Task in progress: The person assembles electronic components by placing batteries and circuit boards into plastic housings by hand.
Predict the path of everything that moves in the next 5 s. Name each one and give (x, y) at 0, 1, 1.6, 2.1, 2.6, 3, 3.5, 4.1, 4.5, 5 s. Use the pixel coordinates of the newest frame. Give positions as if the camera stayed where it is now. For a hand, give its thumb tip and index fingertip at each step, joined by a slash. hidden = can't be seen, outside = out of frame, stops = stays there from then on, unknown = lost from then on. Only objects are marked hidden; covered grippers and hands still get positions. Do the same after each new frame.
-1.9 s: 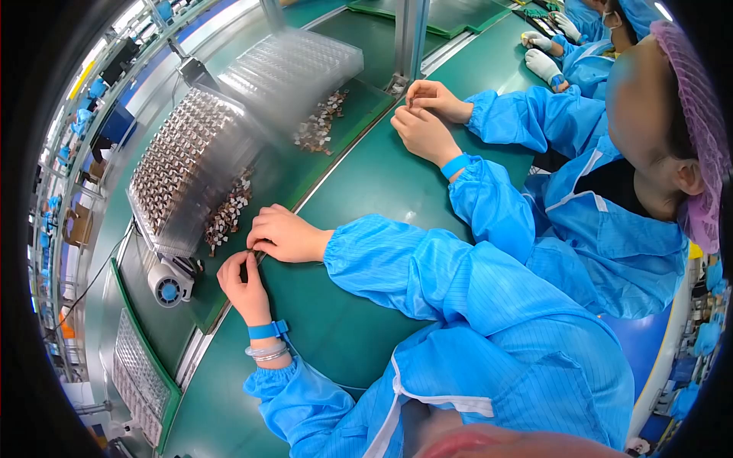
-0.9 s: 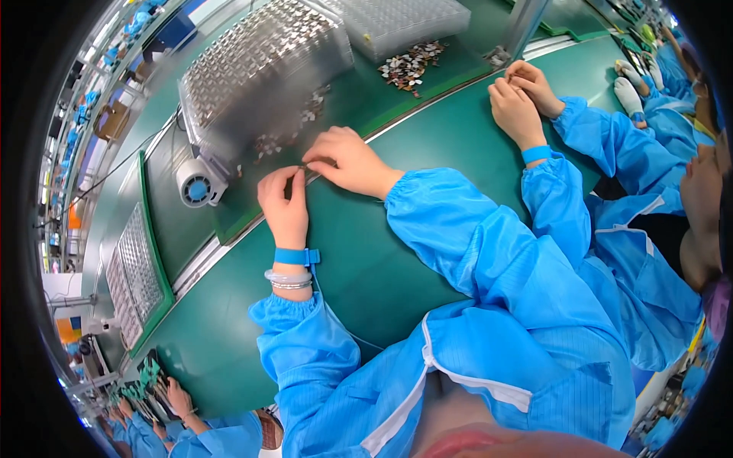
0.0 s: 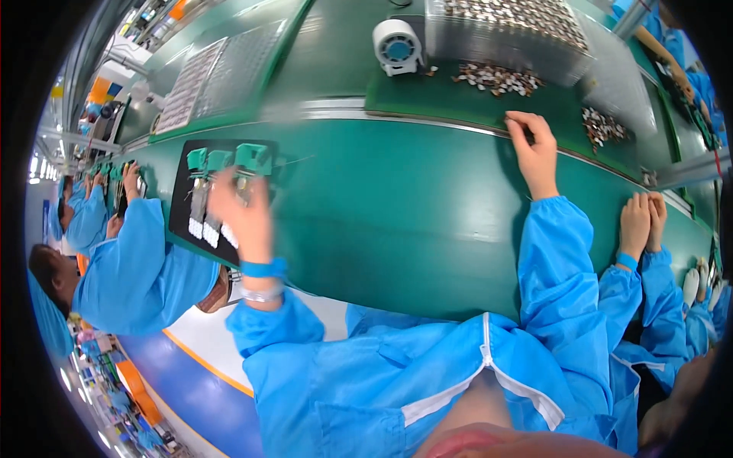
black foam mat: (220, 204) (272, 223) (292, 228) (290, 211) (232, 203) stops
circuit board with green housing: hidden (191, 188) (214, 189) (222, 206) (225, 190) (227, 189) (188, 186) (183, 187) (181, 185) (187, 184)
circuit board with green housing: (198, 195) (238, 219) (254, 219) (253, 210) (195, 216) stops
circuit board with green housing: (216, 197) (269, 224) (292, 224) (292, 215) (197, 213) stops
circuit board with green housing: (246, 197) (313, 221) (344, 214) (346, 205) (247, 186) stops
small flex-cable component: (507, 119) (399, 225) (399, 210) (384, 205) (274, 175) (189, 155) (178, 163) (181, 165) (182, 164) (189, 167)
left hand: (260, 180)/(235, 169) (212, 217)/(198, 215) (223, 207)/(202, 187) (203, 202)/(195, 206) (198, 168)/(195, 164) (233, 208)/(222, 168) (196, 181)/(196, 165) stops
right hand: (511, 123)/(510, 115) (412, 224)/(407, 219) (410, 212)/(404, 207) (391, 209)/(390, 207) (474, 171)/(483, 175) (199, 155)/(193, 147) (188, 165)/(178, 155) (191, 166)/(181, 156) (191, 165)/(182, 156) (199, 183)/(187, 156)

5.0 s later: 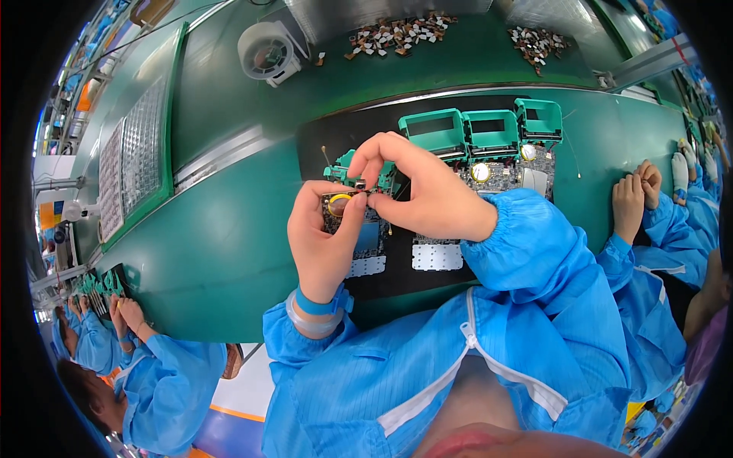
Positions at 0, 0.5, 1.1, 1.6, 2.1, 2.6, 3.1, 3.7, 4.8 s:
black foam mat: (421, 200) (421, 200) (421, 200) (421, 200) (421, 200) (421, 200) (421, 200) (438, 190) (546, 164)
circuit board with green housing: (348, 210) (341, 209) (343, 200) (343, 200) (343, 200) (343, 200) (343, 200) (341, 205) (518, 169)
circuit board with green housing: (436, 195) (436, 195) (434, 194) (415, 198) (416, 198) (414, 199) (411, 206) (413, 194) (564, 161)
circuit board with green housing: (490, 175) (490, 175) (490, 175) (490, 175) (490, 175) (490, 175) (490, 175) (499, 174) (606, 133)
circuit board with green housing: (536, 164) (536, 164) (536, 164) (536, 164) (536, 164) (536, 164) (536, 164) (553, 169) (646, 153)
small flex-cable component: (360, 187) (337, 176) hidden hidden hidden hidden hidden hidden hidden
small flex-cable component: hidden hidden (415, 63) (413, 157) (413, 163) (413, 165) (411, 167) (411, 158) hidden
right hand: (378, 199)/(357, 173) (384, 53)/(388, 49) (423, 66)/(418, 57) (429, 157)/(419, 145) (428, 167)/(419, 156) (432, 168)/(421, 155) (435, 176)/(411, 158) (449, 233)/(444, 197) (465, 188)/(482, 178)

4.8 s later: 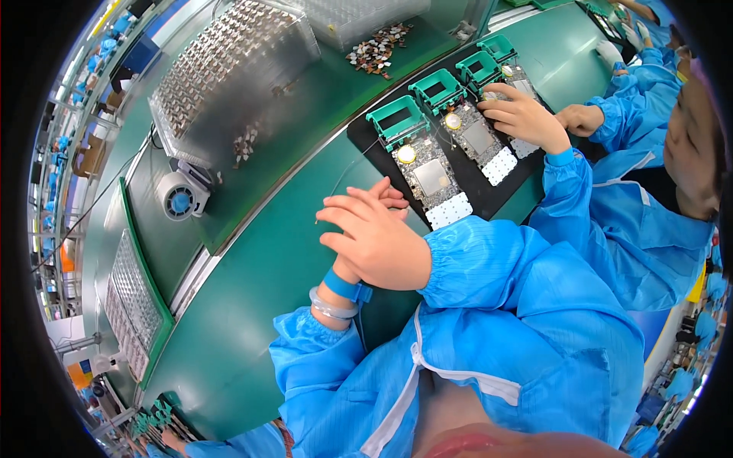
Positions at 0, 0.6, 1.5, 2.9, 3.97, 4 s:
left hand: (387, 217)/(382, 196) (360, 239)/(364, 219) (356, 239)/(370, 216) (362, 221)/(375, 206) (364, 245)/(372, 231) (364, 245)/(372, 231)
right hand: (389, 214)/(398, 197) (373, 237)/(380, 234) (375, 236)/(379, 227) (344, 242)/(348, 237) (334, 285)/(334, 273) (334, 285)/(334, 273)

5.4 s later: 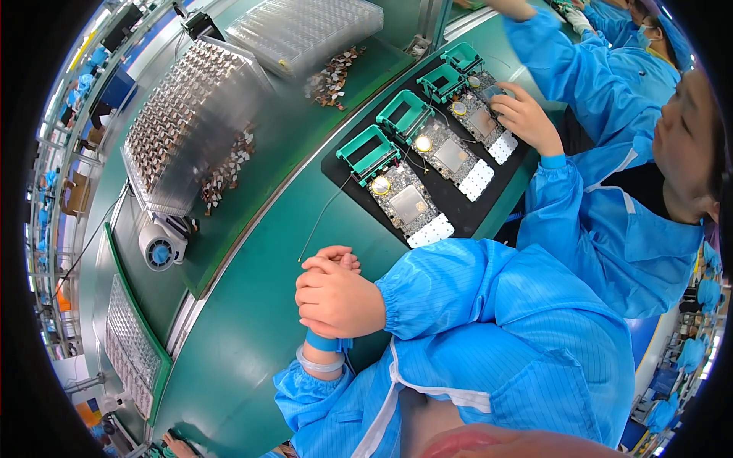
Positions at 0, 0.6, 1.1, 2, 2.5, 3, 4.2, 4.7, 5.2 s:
black foam mat: hidden (219, 407) (219, 407) (219, 407) (242, 406) (274, 353) (289, 319) stops
circuit board with green housing: hidden hidden (197, 425) (197, 425) (206, 426) (222, 396) (241, 363) stops
circuit board with green housing: hidden hidden (206, 418) (206, 418) (219, 419) (242, 382) (249, 336) stops
circuit board with green housing: hidden hidden (218, 412) (218, 412) (237, 412) (268, 364) (258, 342) (263, 342) (252, 342)
circuit board with green housing: hidden hidden (228, 398) (228, 398) (255, 392) (293, 326) (271, 319) stops
small flex-cable component: hidden hidden hidden hidden hidden hidden (224, 183) (220, 167) (250, 310)
left hand: (340, 265)/(343, 255) (340, 262)/(342, 252) (346, 260)/(342, 248) (304, 364)/(286, 343) (209, 436)/(205, 436) (232, 411)/(227, 409) (289, 331)/(258, 333) (276, 324)/(259, 324) (259, 326)/(248, 319)
right hand: (310, 306)/(311, 298) (320, 290)/(324, 285) (314, 299)/(315, 290) (320, 314)/(308, 305) (327, 315)/(316, 311) (323, 336)/(305, 325) (220, 187)/(222, 178) (215, 174)/(213, 166) (244, 313)/(233, 311)

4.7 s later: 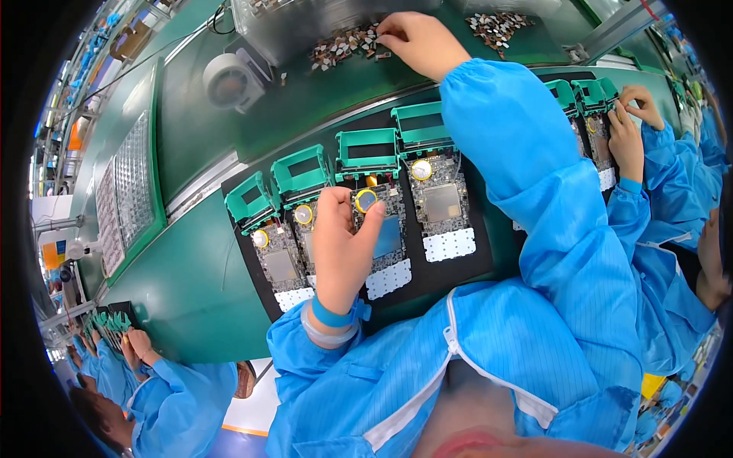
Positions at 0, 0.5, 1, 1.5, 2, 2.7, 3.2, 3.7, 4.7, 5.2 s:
circuit board with green housing: (378, 215) (369, 211) (371, 210) (373, 210) (362, 210) (356, 201) stops
circuit board with green housing: (436, 187) (436, 187) (436, 187) (436, 187) (436, 187) (410, 179) (423, 181) (427, 180) (434, 183) (435, 184)
small flex-cable component: (377, 37) (363, 179) (360, 181) (361, 182) (356, 186) (357, 185) hidden hidden hidden hidden
small flex-cable component: hidden hidden hidden hidden hidden (376, 81) (417, 143) (422, 159) (429, 158) (422, 155)
left hand: (379, 207)/(356, 199) (367, 200)/(355, 187) (370, 199)/(359, 186) (371, 199)/(360, 186) (358, 195)/(349, 189) (421, 203)/(402, 192) (424, 183)/(402, 165) (422, 177)/(412, 163) (425, 170)/(416, 161) (422, 176)/(397, 158)
right hand: (381, 37)/(379, 30) (378, 174)/(367, 166) (376, 180)/(366, 172) (378, 181)/(368, 174) (373, 189)/(352, 177) (379, 80)/(379, 75) (425, 144)/(419, 136) (434, 156)/(425, 152) (441, 163)/(429, 143) (531, 174)/(543, 149)

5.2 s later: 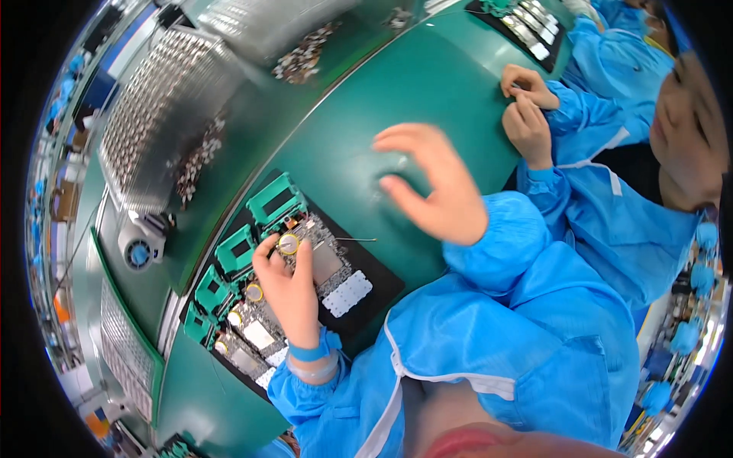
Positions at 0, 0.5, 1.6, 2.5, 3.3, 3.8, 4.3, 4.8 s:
left hand: (298, 245)/(273, 239) (374, 252)/(357, 225) (492, 164)/(508, 135) (482, 143)/(481, 133) (485, 144)/(489, 136) (483, 143)/(488, 132) (486, 144)/(486, 131) (484, 141)/(487, 126)
right hand: (396, 179)/(388, 146) (529, 102)/(523, 100) (527, 146)/(494, 142) (496, 147)/(485, 132) (504, 141)/(485, 130) (503, 142)/(486, 127) (500, 145)/(488, 133) (508, 144)/(490, 133)

